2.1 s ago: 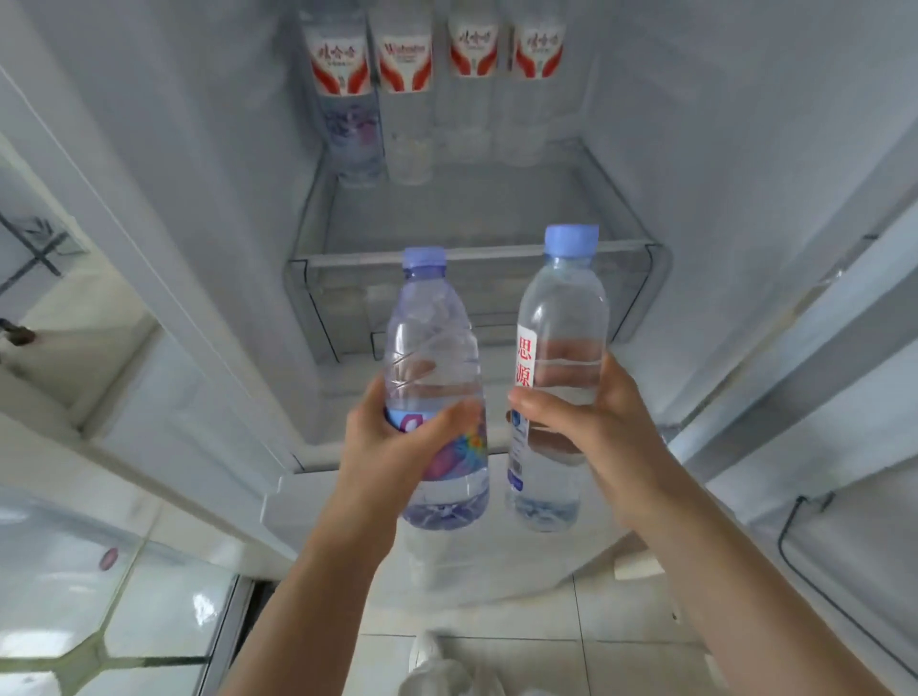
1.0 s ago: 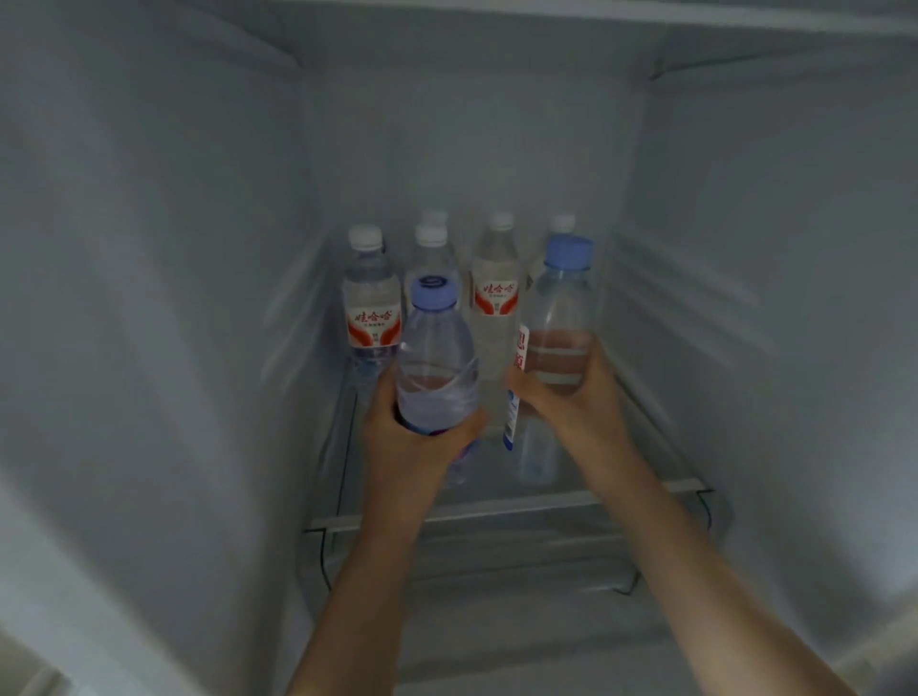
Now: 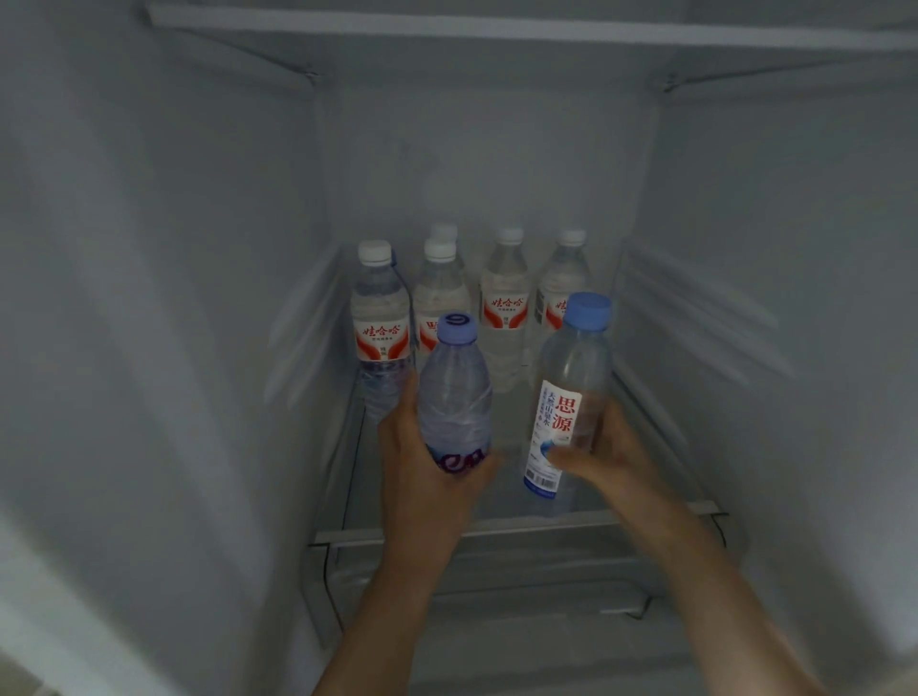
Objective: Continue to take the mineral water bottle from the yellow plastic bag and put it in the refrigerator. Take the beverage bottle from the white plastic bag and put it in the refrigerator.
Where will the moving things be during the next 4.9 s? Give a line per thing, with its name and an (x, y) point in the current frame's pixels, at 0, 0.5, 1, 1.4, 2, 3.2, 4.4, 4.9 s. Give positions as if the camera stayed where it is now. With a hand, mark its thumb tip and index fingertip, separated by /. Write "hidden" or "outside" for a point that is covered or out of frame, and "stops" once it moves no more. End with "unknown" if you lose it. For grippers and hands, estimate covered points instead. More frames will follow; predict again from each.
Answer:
Ganten water bottle with purple cap: (456, 403) (498, 386) (521, 337) (522, 339) (528, 339) (591, 555) hidden hidden
water bottle with blue cap and red-lettered white label: (568, 402) (586, 379) (584, 328) (579, 325) (579, 327) (681, 556) hidden hidden
left hand: (509, 455)/(423, 378) (535, 443)/(460, 373) (545, 389)/(477, 330) (528, 396)/(477, 340) (517, 408)/(490, 337) outside unknown
right hand: (535, 456)/(552, 398) (530, 449)/(577, 402) (546, 395)/(581, 353) (536, 386)/(574, 347) (541, 394)/(569, 367) outside unknown

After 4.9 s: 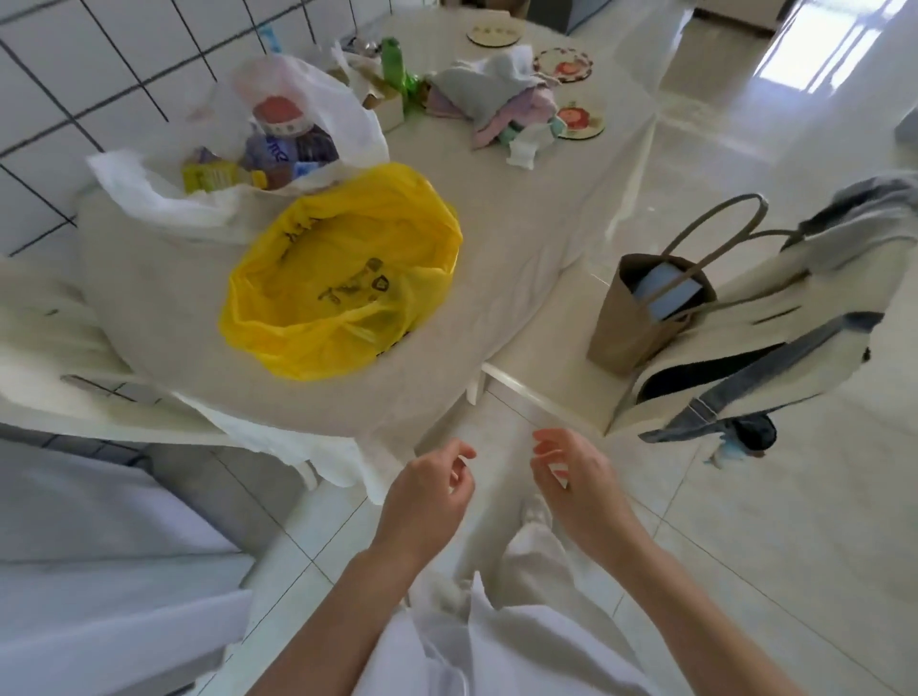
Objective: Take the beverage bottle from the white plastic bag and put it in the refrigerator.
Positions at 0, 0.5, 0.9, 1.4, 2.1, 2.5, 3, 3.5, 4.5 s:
white plastic bag: (244, 155) (244, 155) (244, 155) (244, 155) (260, 167) (264, 157) (262, 152) (272, 148) (281, 164)
left hand: (468, 467)/(476, 455) (476, 356)/(482, 348) (385, 279)/(388, 277) (281, 201)/(280, 194) (262, 260)/(263, 248) (276, 240)/(274, 228) (244, 243)/(173, 208) (194, 176)/(156, 172) (130, 167)/(143, 177)
right hand: (536, 461)/(532, 437) (513, 305)/(504, 293) (432, 261)/(423, 250) (331, 169)/(323, 166) (334, 207)/(320, 211) (346, 214)/(331, 212) (309, 140)/(278, 109) (273, 87)/(271, 68) (214, 83)/(243, 87)

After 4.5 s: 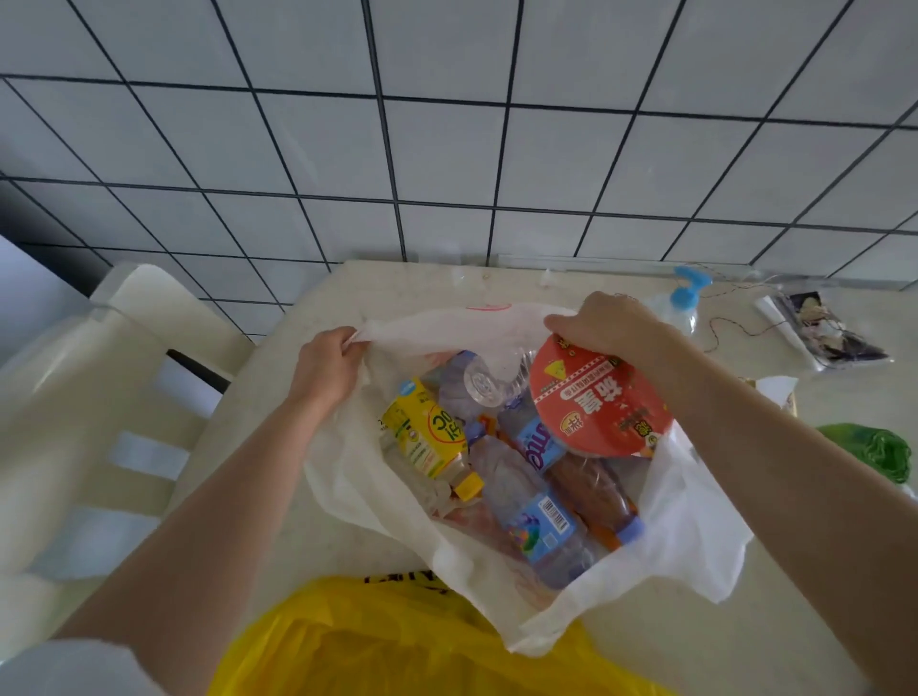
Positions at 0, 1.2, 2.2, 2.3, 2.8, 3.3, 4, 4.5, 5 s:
lemon drink bottle with yellow label and cap: (426, 431) (426, 431) (426, 431) (440, 445) (437, 447) (445, 471) outside outside hidden
Ganten water bottle with purple cap: (531, 514) hidden (504, 484) (505, 480) (501, 489) (512, 506) outside outside hidden
white plastic bag: (524, 466) (526, 450) (505, 454) stops
left hand: (361, 336)/(362, 355) (366, 440)/(347, 387) (372, 462)/(417, 414) (384, 461)/(433, 417) (418, 426)/(436, 412) (440, 499)/(437, 423) outside outside unknown
right hand: (546, 318)/(582, 336) (438, 453)/(436, 408) (501, 533)/(521, 493) (496, 528)/(523, 483) (504, 518)/(526, 486) (484, 540)/(529, 482) outside unknown

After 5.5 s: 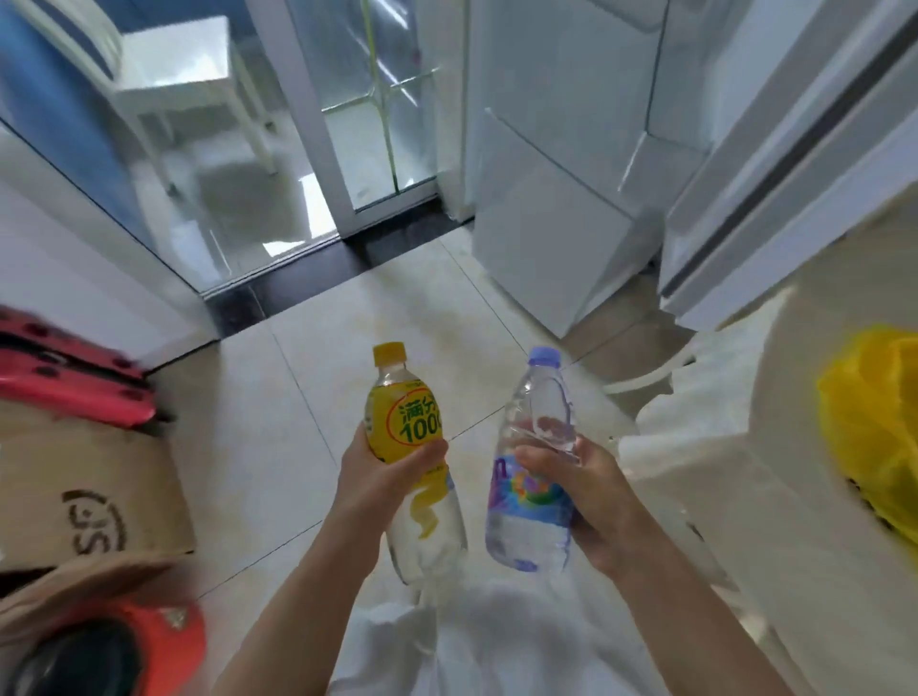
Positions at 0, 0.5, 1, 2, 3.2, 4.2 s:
lemon drink bottle with yellow label and cap: (415, 471) (319, 309) (347, 120) outside outside outside
Ganten water bottle with purple cap: (532, 465) (420, 293) (423, 106) outside outside outside
left hand: (448, 446)/(418, 424) (356, 304)/(329, 290) (376, 138)/(355, 125) outside outside outside
right hand: (508, 462)/(520, 437) (406, 306)/(432, 287) (403, 122)/(436, 128) outside outside outside

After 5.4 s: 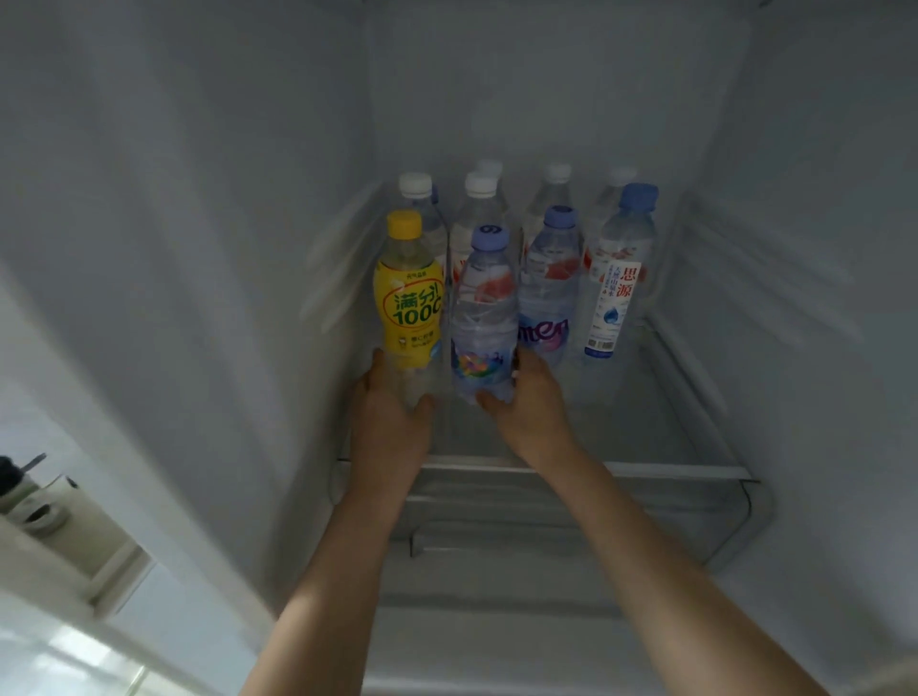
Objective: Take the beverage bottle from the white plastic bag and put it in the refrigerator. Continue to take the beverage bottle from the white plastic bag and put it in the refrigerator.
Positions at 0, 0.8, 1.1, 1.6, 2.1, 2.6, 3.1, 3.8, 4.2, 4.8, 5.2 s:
lemon drink bottle with yellow label and cap: (410, 309) (399, 334) (399, 334) hidden hidden hidden hidden hidden hidden hidden hidden
Ganten water bottle with purple cap: (485, 319) (466, 371) (466, 371) hidden hidden hidden hidden hidden hidden hidden hidden
left hand: (430, 399)/(396, 354) outside outside unknown
right hand: (476, 393)/(498, 351) outside outside unknown

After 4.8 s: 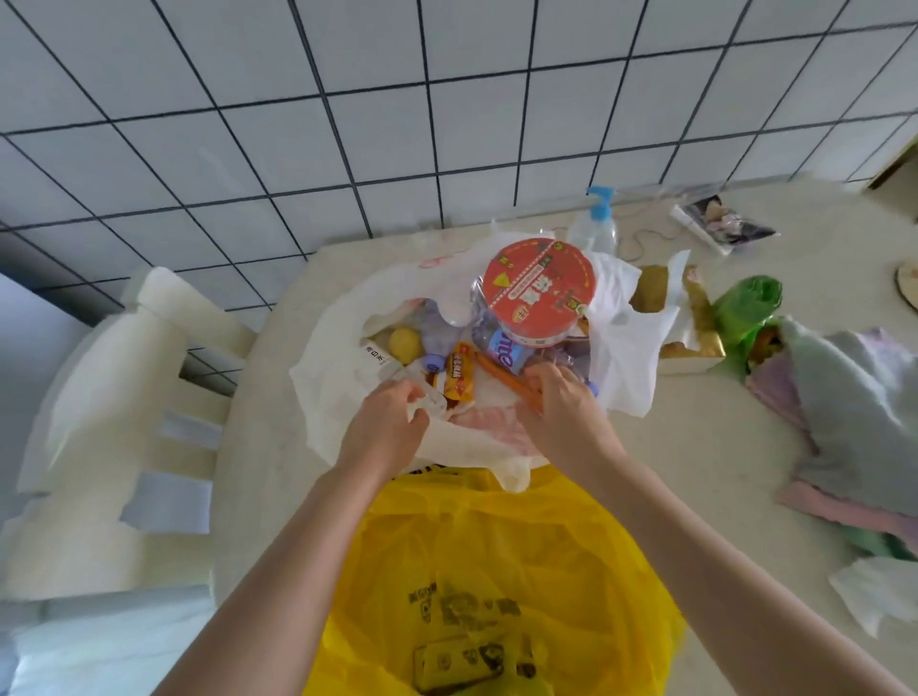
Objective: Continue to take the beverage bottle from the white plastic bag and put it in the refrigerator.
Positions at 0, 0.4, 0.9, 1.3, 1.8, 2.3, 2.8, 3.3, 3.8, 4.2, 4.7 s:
clear bottle with white cap and white label: (387, 369) (388, 367) (391, 377) (404, 407) (404, 415) (410, 435) (419, 467) outside outside outside hidden
Ganten water bottle with purple cap: (528, 354) (526, 357) (526, 361) (505, 381) (473, 401) (475, 407) (520, 429) outside outside outside outside
left hand: (421, 406)/(422, 388) (444, 399)/(427, 375) (425, 410)/(423, 373) (454, 453)/(445, 431) (435, 456)/(403, 408) (429, 440)/(396, 396) (423, 471)/(416, 441) outside/(422, 681) outside unknown
right hand: (523, 397)/(528, 372) (552, 380)/(558, 353) (559, 395)/(563, 356) (536, 399)/(541, 384) (461, 401)/(470, 364) (449, 430)/(473, 375) (466, 469)/(514, 385) outside/(538, 653) outside unknown

